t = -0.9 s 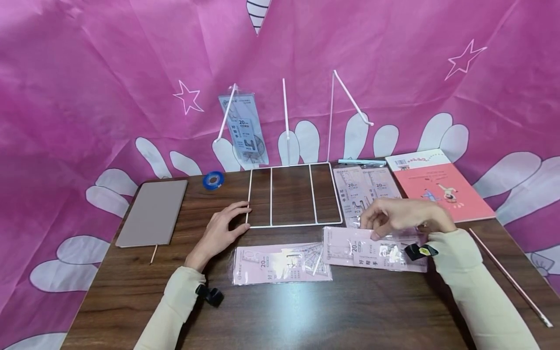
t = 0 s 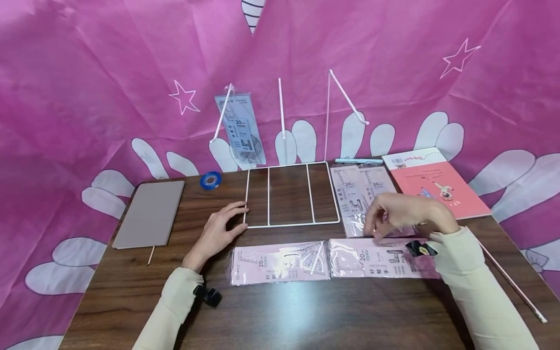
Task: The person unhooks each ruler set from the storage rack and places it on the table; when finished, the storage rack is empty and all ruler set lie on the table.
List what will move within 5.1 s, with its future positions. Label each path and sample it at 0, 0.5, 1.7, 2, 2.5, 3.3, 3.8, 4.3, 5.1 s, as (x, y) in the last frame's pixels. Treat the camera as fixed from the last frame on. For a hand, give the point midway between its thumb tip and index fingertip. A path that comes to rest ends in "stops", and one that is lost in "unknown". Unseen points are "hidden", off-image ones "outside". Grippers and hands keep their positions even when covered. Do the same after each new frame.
blue packaged ruler set: (241, 129) (241, 129) (241, 129) (241, 129) (241, 129) (242, 131) (242, 134) (239, 145) (237, 164)
left hand: (252, 219) (252, 219) (251, 215) (246, 194) (235, 154) (243, 145) (245, 148) (242, 159) (239, 176)
right hand: (378, 239) (343, 213) (339, 219) stops

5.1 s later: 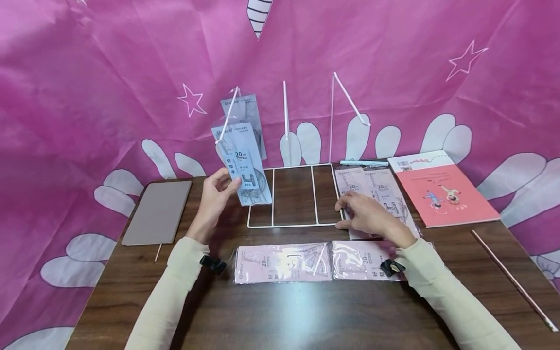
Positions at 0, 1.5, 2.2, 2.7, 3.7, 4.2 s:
blue packaged ruler set: (242, 164) (231, 188) (217, 198) (194, 208) (192, 216) (192, 217)
left hand: (244, 176) (234, 202) (218, 210) (190, 216) (183, 219) (179, 220)

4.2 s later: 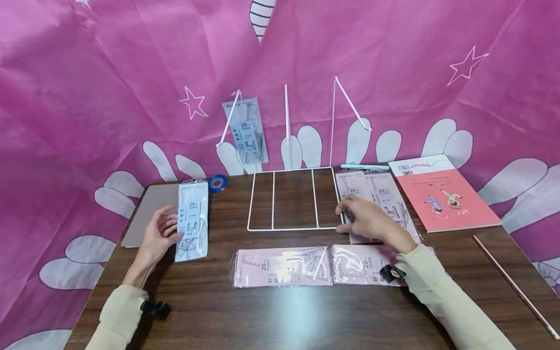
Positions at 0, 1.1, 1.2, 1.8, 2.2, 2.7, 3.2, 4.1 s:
blue packaged ruler set: (193, 220) (209, 232) stops
blue packaged ruler set: (246, 131) (246, 131) (246, 131) (246, 131) (250, 131) (245, 137) (244, 146) (237, 159)
left hand: (179, 222) (210, 194) (215, 189) (240, 143) (250, 137) (244, 140) (243, 149) (235, 162)

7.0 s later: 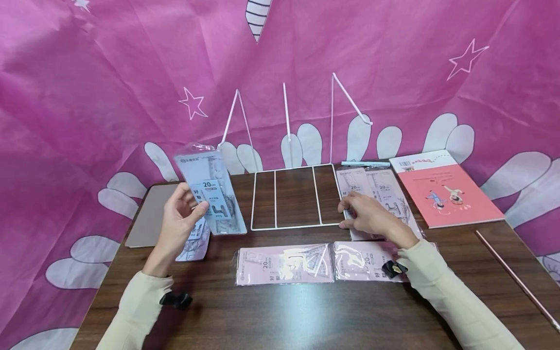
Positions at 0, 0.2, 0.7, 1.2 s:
blue packaged ruler set: (211, 193) (214, 197) (217, 204) (225, 209)

